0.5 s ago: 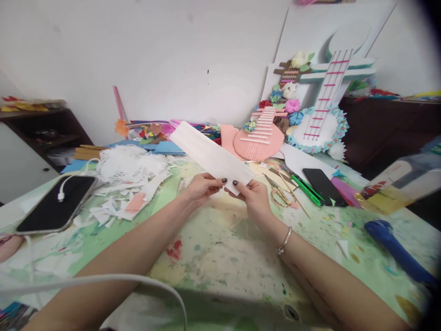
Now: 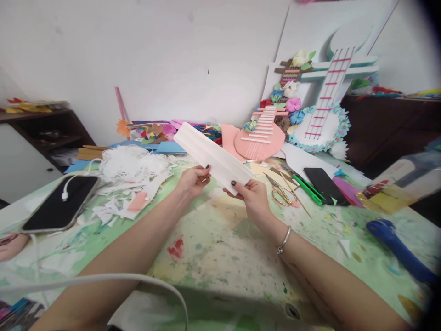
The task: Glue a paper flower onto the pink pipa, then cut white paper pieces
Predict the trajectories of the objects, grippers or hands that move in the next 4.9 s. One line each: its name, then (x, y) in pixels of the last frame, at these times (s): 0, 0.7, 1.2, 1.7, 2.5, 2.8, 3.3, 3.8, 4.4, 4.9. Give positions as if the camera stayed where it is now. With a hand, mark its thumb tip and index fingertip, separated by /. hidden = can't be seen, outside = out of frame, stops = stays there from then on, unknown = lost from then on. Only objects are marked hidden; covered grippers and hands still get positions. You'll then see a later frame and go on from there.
white foam board strip: (214, 159) (210, 166) (215, 154) (216, 149) (242, 166) (248, 167) (258, 163) (261, 163) stops
left hand: (211, 166)/(205, 167) (182, 158)/(178, 157) (233, 175)/(231, 175) (225, 171)/(224, 169) (239, 192)/(237, 193) (236, 182)/(235, 185) (241, 181)/(233, 192) (246, 184)/(234, 194) (244, 186)/(229, 197) (235, 180)/(229, 191)
right hand: (232, 182)/(231, 178) (229, 185)/(228, 181) (234, 182)/(232, 177) (236, 184)/(232, 184) (240, 179)/(240, 181) (243, 175)/(242, 176) (251, 172)/(252, 172) stops

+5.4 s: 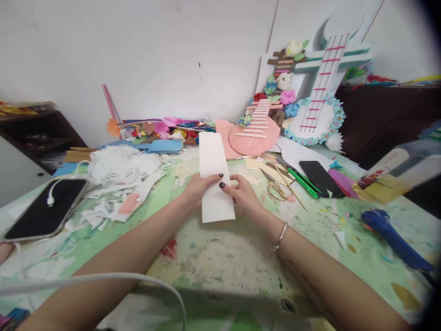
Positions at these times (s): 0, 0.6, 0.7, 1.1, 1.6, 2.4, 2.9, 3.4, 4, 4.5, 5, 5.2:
white foam board strip: (216, 177) (206, 177) (206, 176) (206, 176) (208, 178) (209, 177) (210, 179) (214, 183) (215, 184) (216, 183) (216, 183) (216, 180)
left hand: (224, 177)/(222, 174) (214, 174)/(210, 171) (214, 174)/(211, 171) (214, 175)/(211, 172) (216, 175)/(213, 172) (220, 180)/(216, 174) (221, 180)/(217, 175) (217, 185)/(215, 177) (216, 199)/(227, 196) (216, 199)/(229, 195) (216, 211)/(228, 201) (217, 201)/(226, 201)
right hand: (219, 185)/(225, 180) (219, 196)/(224, 194) (218, 197)/(224, 194) (222, 198)/(221, 194) (218, 198)/(220, 194) (220, 199)/(222, 192) (222, 200)/(224, 188) (223, 200)/(225, 186) (232, 196)/(223, 187) unknown

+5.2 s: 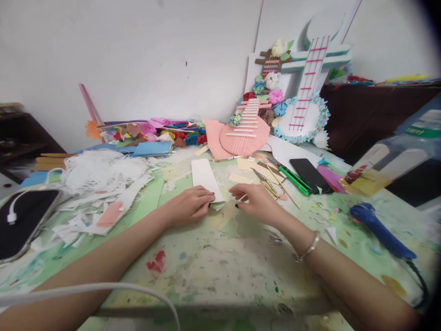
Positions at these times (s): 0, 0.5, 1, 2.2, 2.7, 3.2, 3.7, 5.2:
white foam board strip: (207, 182) (206, 182) (206, 183) (214, 174) (208, 174) (204, 170) (209, 175) (215, 190)
left hand: (208, 204)/(218, 204) (214, 217)/(219, 203) (210, 201)/(214, 200) (211, 180)/(212, 178) (219, 193)/(216, 185) (217, 192)/(213, 183) (219, 193)/(215, 187) (217, 209)/(231, 199)
right hand: (239, 200)/(228, 191) (221, 200)/(215, 202) (223, 202)/(215, 199) (223, 198)/(229, 181) (214, 205)/(223, 189) (215, 203)/(220, 198) (217, 201)/(222, 197) (249, 187)/(247, 183)

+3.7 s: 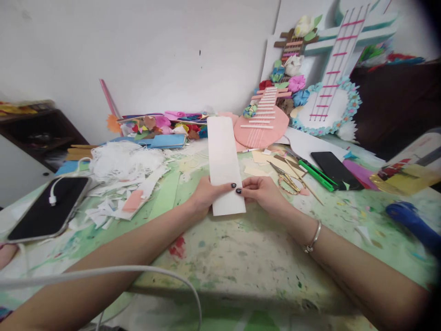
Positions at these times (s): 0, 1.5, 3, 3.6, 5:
white foam board strip: (225, 166) (230, 182) stops
green utility knife: (316, 174) (316, 174) (326, 211) (299, 280) (295, 272)
left hand: (237, 185)/(232, 179) (234, 201)/(248, 192) (238, 193)/(242, 180) stops
right hand: (235, 192)/(240, 189) (268, 180)/(264, 176) (328, 202)/(317, 193) (310, 311)/(293, 260) (307, 299)/(294, 257)

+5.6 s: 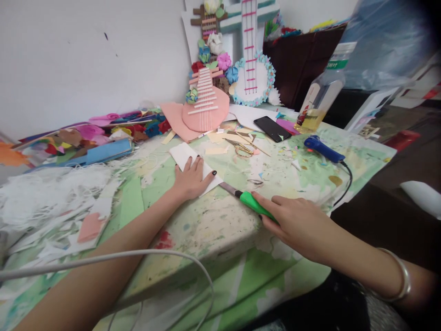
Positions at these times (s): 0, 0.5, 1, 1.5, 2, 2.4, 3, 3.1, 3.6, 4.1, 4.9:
green utility knife: (253, 203) (243, 195) (244, 193) (239, 192) (238, 191) (238, 190) (241, 189) (239, 187) (237, 186) (241, 186) (234, 180)
right hand: (263, 216)/(253, 195) (252, 206)/(238, 189) (255, 202)/(241, 188) (251, 200)/(237, 186) (250, 199)/(237, 185) (250, 197)/(237, 184) (250, 196)/(237, 183) (250, 195)/(237, 183) (249, 192)/(235, 181) (249, 192)/(237, 182) (245, 185)/(233, 176)

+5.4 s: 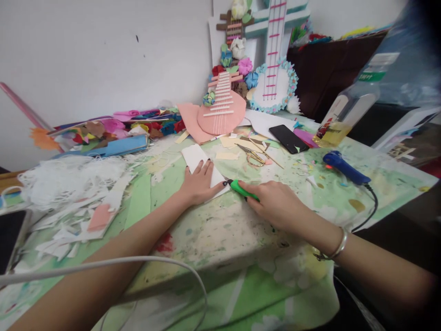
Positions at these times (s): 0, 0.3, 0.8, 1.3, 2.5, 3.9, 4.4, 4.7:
green utility knife: (241, 189) (240, 188) (242, 190) (240, 188) (239, 185) (250, 192) (249, 191) (250, 188)

